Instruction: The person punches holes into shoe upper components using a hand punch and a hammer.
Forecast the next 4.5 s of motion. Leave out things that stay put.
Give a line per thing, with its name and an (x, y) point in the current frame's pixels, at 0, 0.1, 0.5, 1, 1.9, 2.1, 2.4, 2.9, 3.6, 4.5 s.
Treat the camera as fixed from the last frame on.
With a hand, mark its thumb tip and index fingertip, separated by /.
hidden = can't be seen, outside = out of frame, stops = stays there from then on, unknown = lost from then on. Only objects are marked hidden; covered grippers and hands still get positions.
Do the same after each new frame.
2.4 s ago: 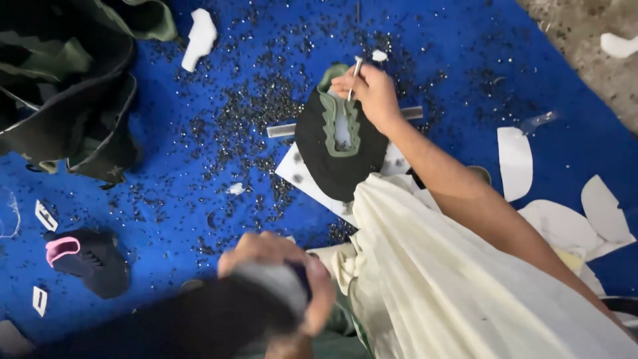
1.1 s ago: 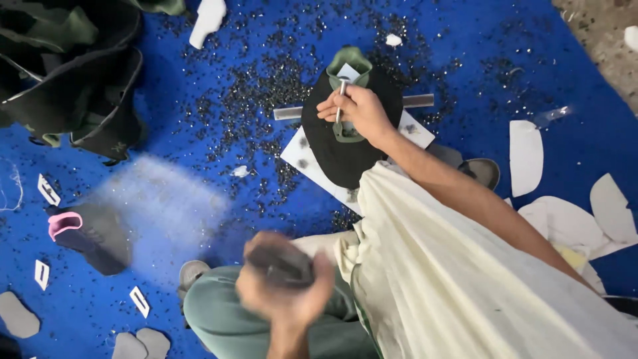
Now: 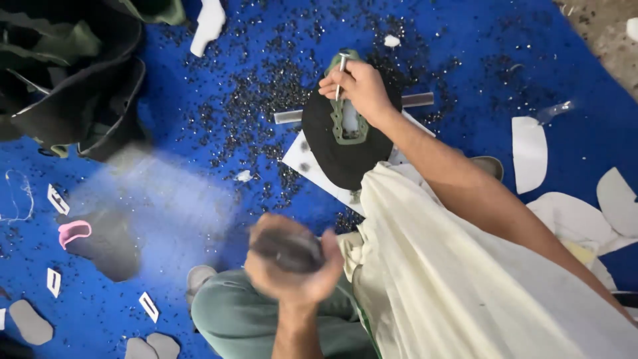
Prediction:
metal hole punch: (340, 77) (337, 81) (339, 64) (376, 65) outside outside outside (621, 197) (382, 6) (407, 90)
flat metal striking bar with wrapped handle: (239, 234) (253, 318) (262, 179) (297, 225) (333, 198) stops
black shoe upper with green trim: hidden hidden hidden hidden hidden hidden outside (512, 176) (329, 22) (356, 105)
left hand: (331, 223)/(295, 217) (331, 226)/(291, 219) (321, 218)/(295, 214) (323, 264)/(297, 243) (259, 93)/(243, 77) (238, 175)/(250, 178) (323, 170)/(312, 151) (454, 160)/(483, 102) (297, 60)/(311, 27) (337, 235)/(321, 203)
right hand: (335, 75)/(329, 82) (334, 79)/(329, 84) (333, 62)/(326, 67) (375, 63)/(364, 69) unknown

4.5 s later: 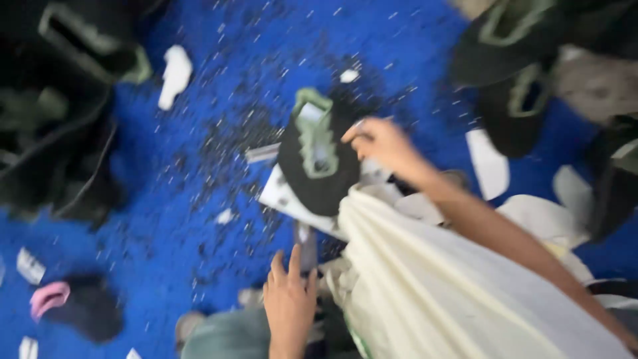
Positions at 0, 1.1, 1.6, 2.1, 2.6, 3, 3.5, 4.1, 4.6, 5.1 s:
metal hole punch: (359, 130) hidden (315, 144) (311, 130) (309, 117) (319, 125) (307, 139) (294, 155) (295, 146) (296, 132)
flat metal striking bar with wrapped handle: (306, 254) (311, 224) outside (207, 351) (236, 241) (301, 218) (299, 191) outside outside (218, 292)
left hand: (317, 277)/(296, 248) (322, 254)/(302, 248) (302, 313)/(261, 314) (310, 275)/(287, 276) (311, 256)/(281, 257) (323, 239)/(301, 233) (319, 226)/(295, 218) (284, 345)/(244, 350) (302, 292)/(276, 292) (302, 277)/(282, 284)
right hand: (354, 148)/(345, 143) (321, 170)/(305, 163) (310, 147)/(306, 149) (307, 129)/(303, 131) (306, 114)/(302, 118) (313, 119)/(308, 124) (306, 134)/(295, 127) (290, 162)/(290, 164) (289, 145)/(286, 150) (291, 129)/(290, 134)

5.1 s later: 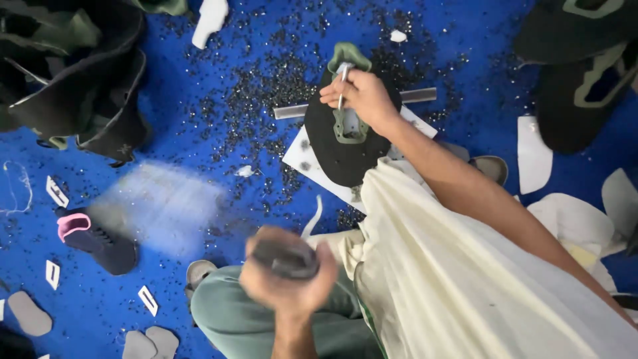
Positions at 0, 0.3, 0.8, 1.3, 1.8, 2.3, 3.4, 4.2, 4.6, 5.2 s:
metal hole punch: (342, 86) (340, 83) (336, 79) (332, 74) (509, 61) (634, 17) (380, 93) (435, 118) (372, 55) (366, 84)
flat metal striking bar with wrapped handle: (244, 239) (327, 175) (323, 159) (274, 302) (322, 250) stops
black shoe upper with green trim: (350, 120) (350, 120) (350, 120) (350, 120) (350, 120) outside hidden hidden hidden hidden
black shoe upper with green trim: (576, 26) (576, 26) (576, 26) (576, 26) (576, 26) outside (352, 101) (339, 102) (338, 77) (350, 111)
narrow metal strip: (355, 104) (355, 104) (355, 104) (355, 104) (355, 104) (355, 104) (355, 104) (363, 115) (362, 115) (358, 116)
left hand: (328, 240)/(308, 243) (340, 206)/(318, 196) (333, 197)/(316, 191) (326, 233)/(307, 220) (303, 245)/(281, 222) outside (318, 148)/(339, 124) (293, 130)/(288, 111) (311, 114)/(306, 78) (345, 189)/(359, 160)
right hand: (337, 82)/(334, 87) (331, 114)/(324, 112) (332, 101)/(323, 93) (332, 81)/(325, 75) (493, 61)/(490, 52) (609, 5)/(609, 18) (399, 98)/(366, 73) (437, 120)/(425, 99) (375, 80)/(359, 40) (388, 158)/(374, 127)

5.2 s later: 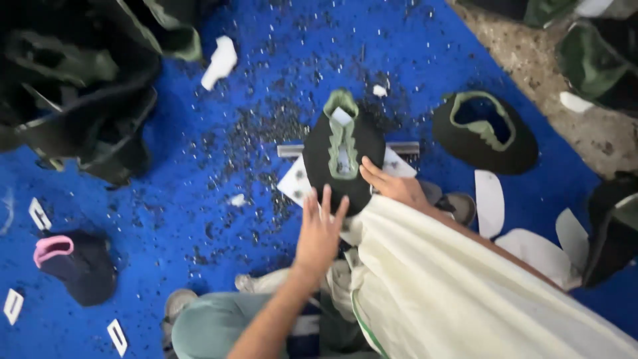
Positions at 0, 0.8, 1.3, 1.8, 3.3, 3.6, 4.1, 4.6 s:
metal hole punch: (357, 132) (350, 159) (348, 186) (353, 158) (356, 133) (351, 123) (372, 118) (329, 167)
flat metal striking bar with wrapped handle: (331, 321) (305, 291) (294, 331) (264, 356) (323, 215) (203, 334) (295, 237) (280, 354)
black shoe upper with green trim: (343, 155) (349, 170) stops
left hand: (334, 227)/(348, 199) (324, 319)/(293, 280) (339, 281)/(323, 270) (335, 295)/(295, 294) (337, 244)/(318, 232) (328, 277)/(304, 276) (321, 262)/(302, 257) (323, 280)/(297, 281)
right hand: (375, 199)/(363, 170) (346, 167)/(346, 167) (349, 188)/(335, 174) (348, 160)/(346, 162) (350, 125)/(345, 128) (344, 122)/(342, 123) (361, 120)/(356, 124) (327, 176)/(321, 175)

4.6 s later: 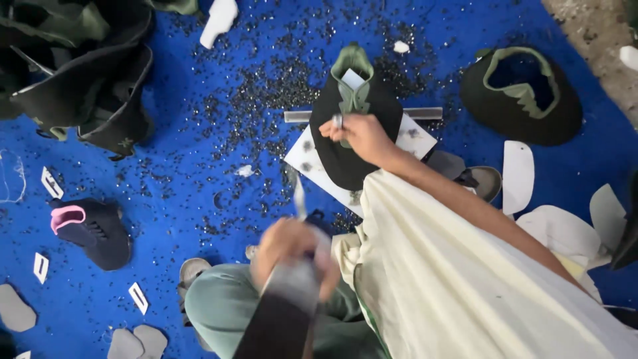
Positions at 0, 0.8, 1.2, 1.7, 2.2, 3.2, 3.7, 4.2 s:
metal hole punch: (338, 123) (342, 90) (339, 104) (342, 96) (346, 87) (550, 101) (422, 114) (395, 49)
flat metal striking bar with wrapped handle: (282, 314) (283, 193) (318, 182) (324, 160) (275, 274) (325, 266) stops
black shoe upper with green trim: (521, 97) (521, 97) (521, 97) (521, 97) (521, 97) (503, 102) (356, 145) (341, 52)
left hand: (328, 242)/(300, 243) (327, 232)/(304, 227) (337, 210)/(317, 199) (337, 199)/(315, 184) (329, 202)/(309, 199) outside (327, 170)/(340, 131) (303, 90)/(322, 62)
right hand: (336, 132)/(329, 131) (336, 98)/(334, 103) (334, 105)/(328, 105) (336, 98)/(330, 93) (337, 95)/(336, 86) (524, 105)/(524, 100) (397, 145)/(374, 117) (387, 54)/(359, 31)

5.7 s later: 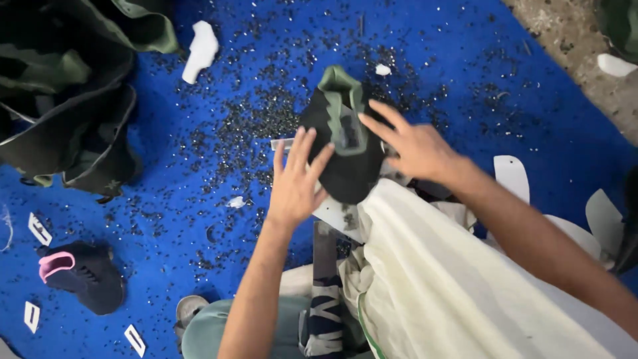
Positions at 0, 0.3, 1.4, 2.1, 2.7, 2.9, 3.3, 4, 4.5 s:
black shoe upper with green trim: (344, 138) (333, 81) (332, 166) (338, 179) stops
left hand: (323, 187)/(330, 142) (298, 110)/(305, 92) (344, 226)/(345, 195) (393, 292)/(385, 281) (404, 355)/(412, 312) (399, 316)/(400, 299) outside/(379, 351) (412, 329)/(419, 321) (388, 343)/(395, 337)
right hand: (387, 163)/(364, 117) (372, 87)/(349, 61) (379, 186)/(361, 164) (375, 199)/(355, 172) (373, 221)/(350, 197) (392, 240)/(371, 216) (407, 253)/(388, 228) (384, 224)/(363, 196) (382, 200)/(362, 171)

